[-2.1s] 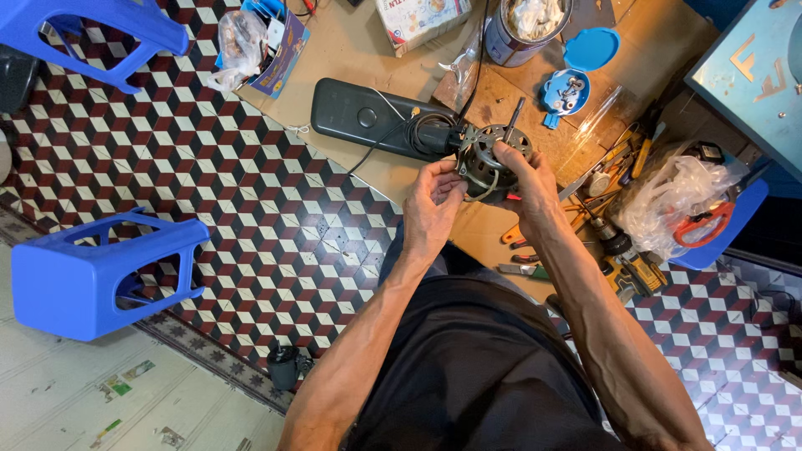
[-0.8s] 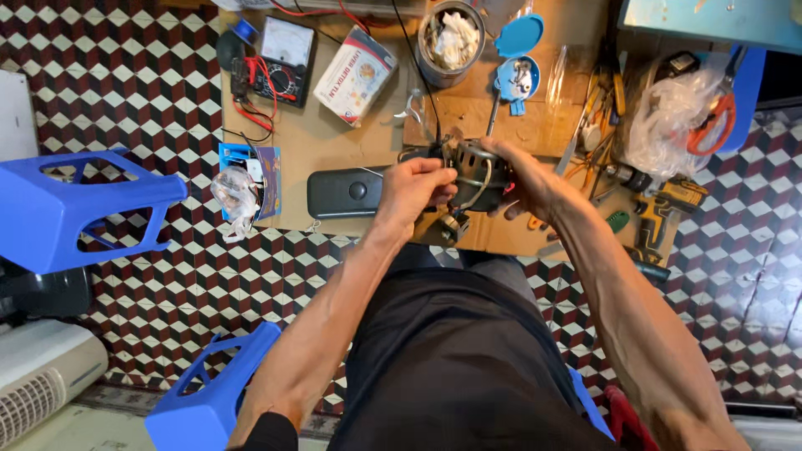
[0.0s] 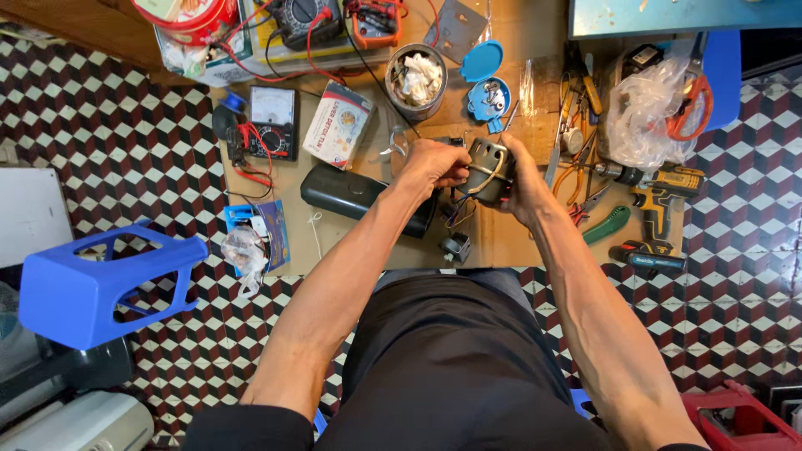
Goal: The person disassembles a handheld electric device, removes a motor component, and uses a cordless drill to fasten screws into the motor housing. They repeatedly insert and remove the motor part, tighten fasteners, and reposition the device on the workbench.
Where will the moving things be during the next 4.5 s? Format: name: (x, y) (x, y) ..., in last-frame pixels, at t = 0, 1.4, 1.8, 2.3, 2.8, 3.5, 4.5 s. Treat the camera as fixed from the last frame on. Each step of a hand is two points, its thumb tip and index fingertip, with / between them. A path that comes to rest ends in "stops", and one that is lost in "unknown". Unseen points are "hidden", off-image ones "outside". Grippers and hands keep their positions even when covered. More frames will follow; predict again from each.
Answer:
fan motor with black plastic stand: (454, 179) (439, 190) (433, 194) (406, 185) (416, 152) (418, 151) (409, 150)
left hand: (466, 157)/(464, 159) (442, 223)/(404, 198) (445, 233)/(405, 213) (439, 215)/(400, 206) (454, 168)/(425, 175) (450, 175)/(430, 173) (383, 124)/(380, 122)
right hand: (509, 137)/(488, 153) (484, 133)/(482, 161) (470, 138)/(475, 165) (422, 108)/(437, 123) (380, 81)/(415, 72) (465, 55)/(475, 43) (562, 225)/(567, 224)

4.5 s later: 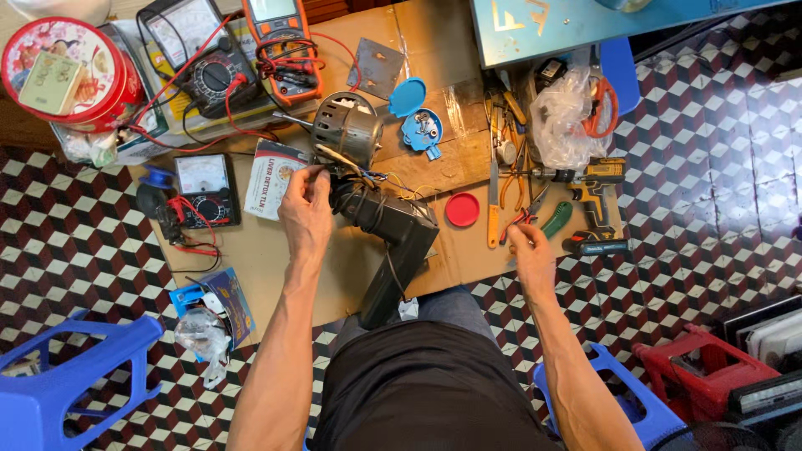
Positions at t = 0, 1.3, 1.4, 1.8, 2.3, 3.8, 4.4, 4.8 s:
yellow and black cordless drill: (595, 190) (608, 194) (609, 213) (607, 299) (502, 233) (476, 172) (474, 164) (472, 166)
left hand: (323, 175)/(320, 172) (340, 180)/(333, 176) (338, 180)/(331, 177) (344, 177)/(341, 170) (346, 175)/(338, 170) (334, 172)/(335, 174) stops
right hand: (515, 231)/(519, 227) (590, 235)/(597, 230) (587, 254)/(597, 247) (593, 323)/(587, 283) (490, 250)/(482, 237) (467, 224)/(457, 207) (467, 219)/(458, 203) (467, 216)/(457, 205)

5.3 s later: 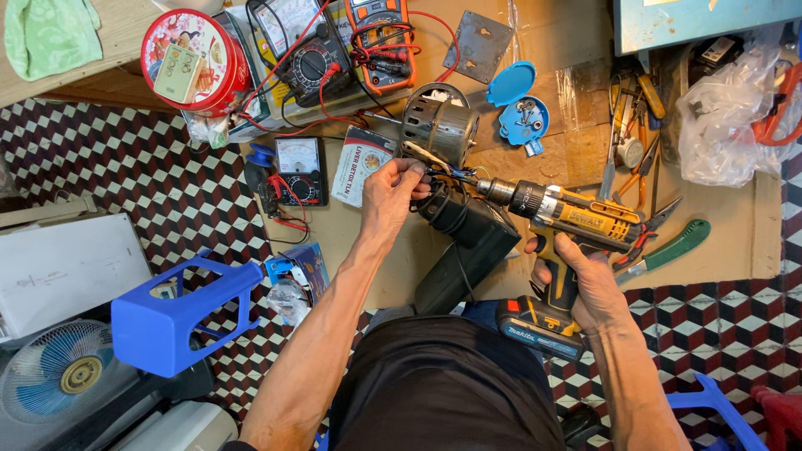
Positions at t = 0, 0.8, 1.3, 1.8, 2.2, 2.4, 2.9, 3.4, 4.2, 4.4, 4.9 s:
fan motor with black plastic stand: (445, 200) (447, 202) (449, 202) (450, 201) (442, 198) (442, 197) (432, 192) (432, 192) (425, 183) (414, 187) (404, 178)
yellow and black cordless drill: (573, 232) (566, 241) (566, 240) (568, 241) (580, 275) (672, 355) (798, 294) (771, 225) stops
left hand: (419, 166)/(423, 167) (418, 168)/(426, 167) (420, 167)/(427, 165) (420, 168)/(427, 164) (417, 165)/(423, 160) (418, 167)/(420, 159) (394, 232)/(385, 212) (441, 274)/(420, 259) (453, 280)/(439, 253) (418, 286)/(412, 253) (391, 275)/(389, 239)
right hand: (561, 237)/(548, 225) (556, 246)/(537, 233) (558, 244)/(543, 230) (559, 245)/(540, 233) (575, 281)/(557, 263) (668, 357)/(656, 328) outside/(779, 253) (753, 194)/(734, 193) (738, 235)/(766, 233) (711, 244)/(750, 233) (475, 248)/(508, 230)

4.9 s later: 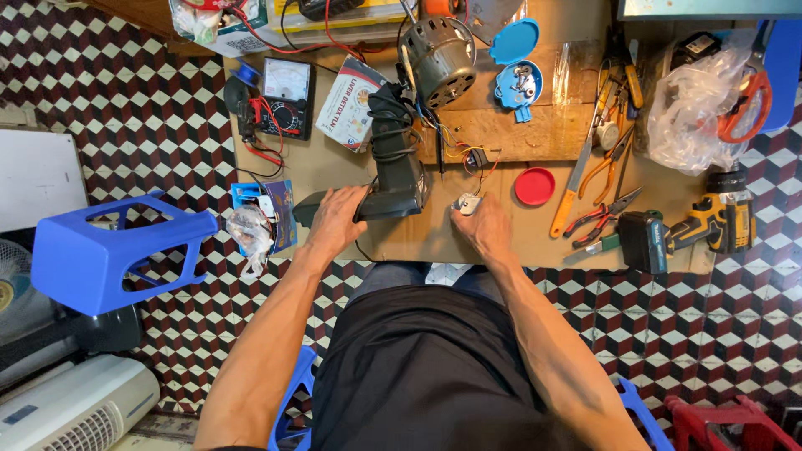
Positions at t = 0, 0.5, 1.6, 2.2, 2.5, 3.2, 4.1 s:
small blue flip-lid screw container: (518, 84) (518, 84) (516, 86) (517, 117) (517, 117) (532, 115) (525, 118)
small white wired fan switch: (466, 205) (476, 206) (465, 222) stops
left hand: (363, 224)/(367, 186) (369, 225)/(372, 186) (417, 219)/(411, 193) (490, 155)/(479, 134) (479, 144)/(470, 119) (475, 158)/(468, 137) (518, 153)/(520, 162)
right hand: (451, 209)/(483, 199) (464, 217)/(495, 192) (520, 110)/(528, 95) (545, 135)/(549, 126) (536, 127)/(544, 123) (549, 118)/(556, 116) outside

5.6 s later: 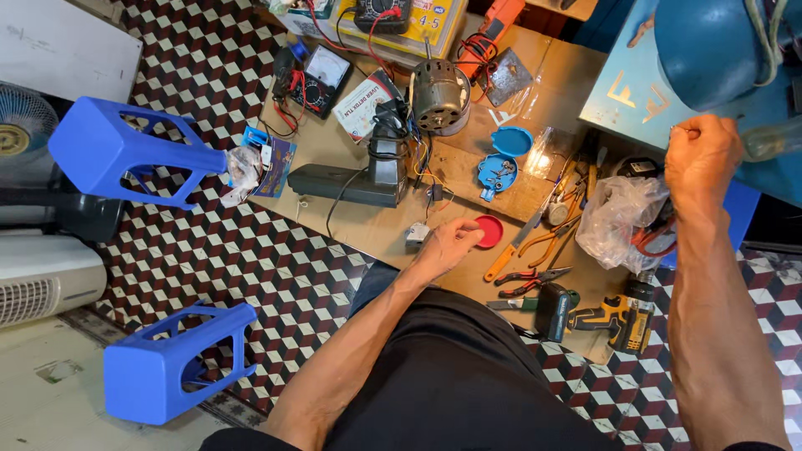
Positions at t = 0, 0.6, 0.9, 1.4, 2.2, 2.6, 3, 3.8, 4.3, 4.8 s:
fan motor with black plastic stand: (393, 130) (393, 130) (393, 130) (393, 130) (393, 130) (393, 130) (393, 130) (409, 137) (411, 140) (415, 171)
left hand: (480, 234)/(475, 226) (470, 221)/(473, 212) (450, 214)/(458, 206) (382, 169)/(387, 169) (390, 174)/(395, 165) (390, 187)/(395, 171) (395, 156)/(399, 128) (451, 69)/(434, 93) (443, 75)/(436, 105) (390, 154)/(403, 140)
right hand: (679, 134)/(681, 132) (611, 148)/(612, 152) (471, 216)/(462, 218) (425, 190)/(422, 190) (435, 187)/(436, 187) (431, 200)/(436, 197) (467, 185)/(470, 185) (485, 135)/(474, 143) (461, 112)/(443, 128) (458, 177)/(457, 162)

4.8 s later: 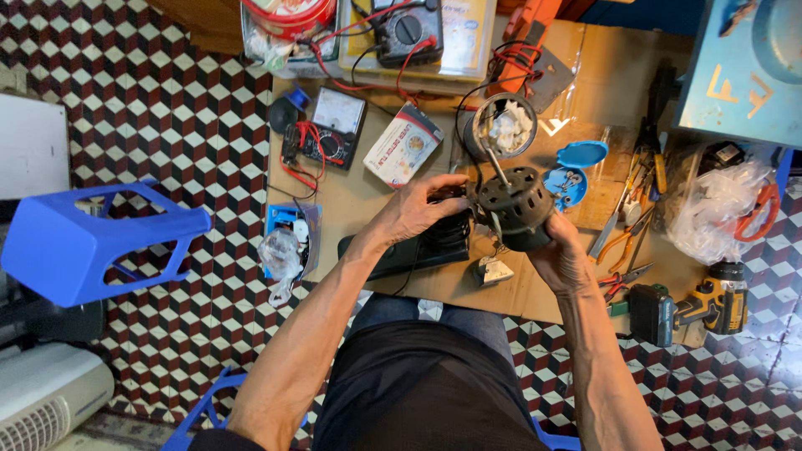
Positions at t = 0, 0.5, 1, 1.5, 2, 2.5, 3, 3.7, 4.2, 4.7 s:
fan motor with black plastic stand: (482, 213) (483, 269) (493, 286) (476, 285) (391, 295) (340, 281) (317, 278) (304, 281) (374, 272) (450, 250)
left hand: (462, 208)/(463, 182) (464, 281)/(466, 243) (461, 313)/(471, 270) (439, 308)/(446, 268) (367, 328)/(349, 287) (250, 300)/(273, 269) (213, 294)/(247, 265) (194, 290)/(231, 268) (277, 239)/(316, 237) (385, 198)/(411, 211)
right hand: (554, 220)/(529, 193) (558, 304)/(530, 266) (580, 326)/(550, 270) (550, 323)/(529, 266) (380, 341)/(399, 280) (421, 264)/(415, 231) (435, 252)/(431, 229) (400, 300)/(408, 219) (470, 336)/(494, 250) (516, 300)/(547, 232)

